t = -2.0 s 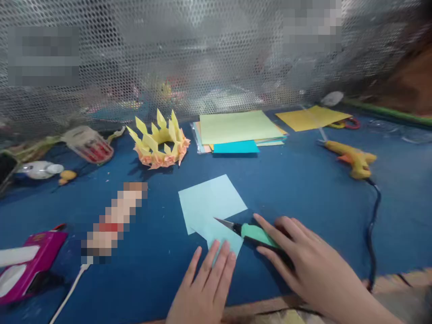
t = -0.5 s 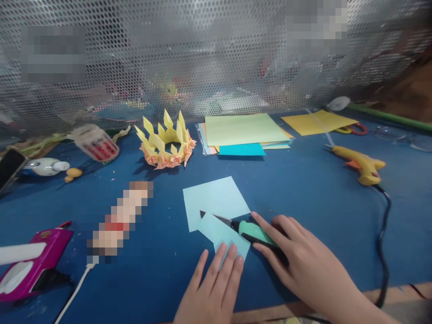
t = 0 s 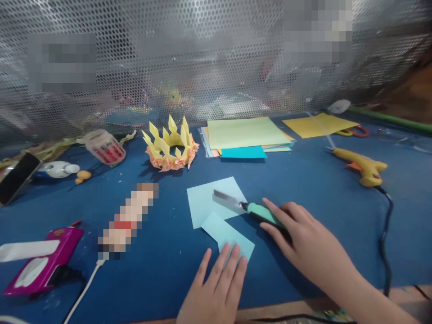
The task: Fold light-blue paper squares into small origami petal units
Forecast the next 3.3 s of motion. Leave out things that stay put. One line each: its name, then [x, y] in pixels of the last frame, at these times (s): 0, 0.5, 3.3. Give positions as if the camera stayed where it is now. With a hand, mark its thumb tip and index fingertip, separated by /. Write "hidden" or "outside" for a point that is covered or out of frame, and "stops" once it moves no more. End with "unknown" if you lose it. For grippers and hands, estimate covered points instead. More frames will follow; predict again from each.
folded light-blue paper: [228, 236] [239, 249] [232, 225]
mint-green and black utility lighter: [269, 217] [303, 185] [317, 190]
left hand: [237, 286]/[245, 257] [251, 313]/[262, 269] [216, 251]/[223, 225]
right hand: [266, 222]/[265, 199] [284, 197]/[283, 175] unknown

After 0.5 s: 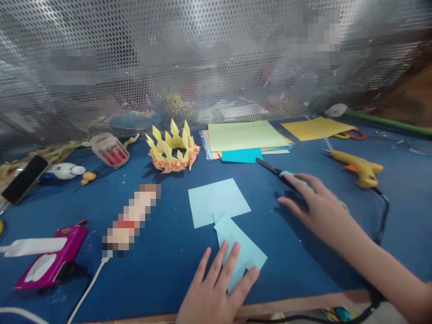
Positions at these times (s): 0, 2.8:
folded light-blue paper: [238, 248] [232, 224]
mint-green and black utility lighter: [298, 185] [311, 189]
left hand: [250, 310]/[260, 266] [216, 249]/[223, 225]

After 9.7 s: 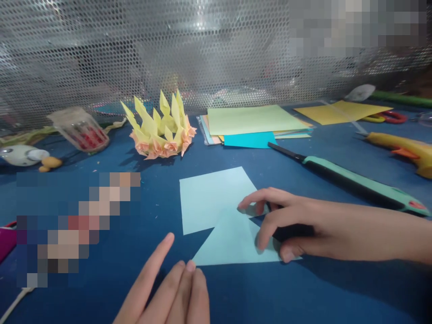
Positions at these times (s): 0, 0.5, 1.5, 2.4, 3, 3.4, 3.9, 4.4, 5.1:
folded light-blue paper: [238, 240] [241, 243] [258, 233] [254, 261] [251, 272] [250, 277] [253, 265] [243, 254] [244, 251]
right hand: [276, 254]/[264, 258] [279, 260]/[256, 253] [278, 251]/[262, 241] [256, 261]/[252, 259] [252, 262]/[257, 271] [253, 265]/[262, 276] [251, 253]/[254, 264] [255, 247]/[249, 258] [250, 244]/[255, 265]

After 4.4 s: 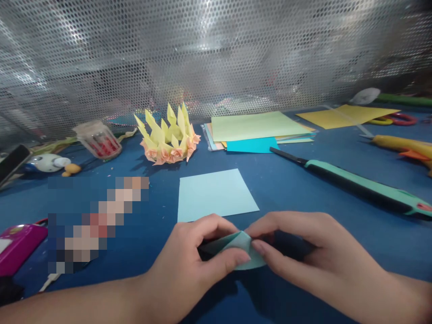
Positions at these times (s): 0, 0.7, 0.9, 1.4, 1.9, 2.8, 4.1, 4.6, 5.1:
folded light-blue paper: [242, 248] [244, 247] [245, 247] [244, 251] [243, 239] [243, 252] [219, 223] [226, 241] [231, 245]
left hand: [249, 255]/[243, 253] [244, 251]/[240, 271] [242, 250]/[247, 270] [246, 251]/[237, 281] [236, 228]/[224, 268] [246, 257]/[232, 282] [234, 219]/[228, 216] [233, 219]/[231, 222] [241, 232]/[233, 229]
right hand: [253, 241]/[247, 251] [248, 239]/[254, 260] [248, 245]/[251, 258] [238, 230]/[248, 252] [234, 215]/[236, 231] [236, 234]/[239, 250] [245, 235]/[223, 236] [231, 226]/[239, 235] [236, 229]/[242, 232]

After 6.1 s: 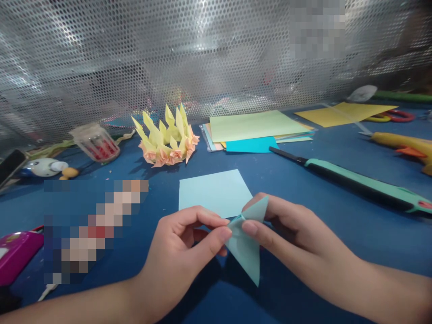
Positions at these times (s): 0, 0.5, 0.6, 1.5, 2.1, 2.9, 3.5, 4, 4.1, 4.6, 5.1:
folded light-blue paper: [244, 239] [253, 249] [257, 254] [242, 223] [225, 217] [224, 228] [226, 238] [227, 242] [226, 242] [228, 250] [229, 251]
left hand: [233, 230]/[227, 235] [237, 238]/[233, 244] [239, 243]/[233, 247] [231, 223]/[219, 232] [241, 230]/[227, 228] [232, 214]/[236, 237] [233, 229]/[229, 257] [233, 230]/[233, 262] [235, 232]/[235, 260] [239, 236]/[236, 249] [237, 236]/[233, 251]
right hand: [240, 219]/[248, 237] [244, 226]/[251, 248] [245, 227]/[254, 249] [236, 216]/[250, 223] [243, 220]/[261, 206] [253, 239]/[237, 238] [243, 246]/[241, 240] [234, 252]/[251, 257] [235, 252]/[251, 258] [238, 250]/[257, 264] [234, 258]/[259, 268]

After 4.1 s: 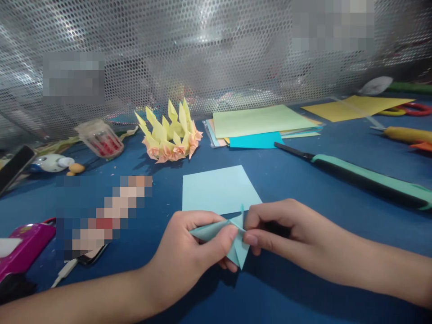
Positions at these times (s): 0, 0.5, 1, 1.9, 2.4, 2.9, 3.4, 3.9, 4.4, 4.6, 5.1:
folded light-blue paper: [232, 237] [233, 244] [234, 245] [241, 244] [245, 228] [237, 248] [232, 251] [233, 254] [236, 259] [237, 261] [231, 248]
left hand: [241, 226]/[240, 254] [244, 231]/[241, 244] [243, 231]/[239, 246] [254, 253]/[243, 260] [241, 244]/[245, 220] [241, 239]/[238, 211] [240, 232]/[236, 224] [246, 245]/[240, 235] [239, 249]/[231, 255] [240, 251]/[232, 257] [233, 231]/[221, 233]
right hand: [241, 246]/[257, 253] [244, 245]/[263, 259] [240, 252]/[265, 263] [254, 251]/[283, 280] [252, 223]/[254, 210] [259, 234]/[252, 254] [238, 267]/[251, 255] [235, 257]/[251, 233] [240, 266]/[258, 255] [239, 266]/[263, 258] [234, 258]/[250, 246]

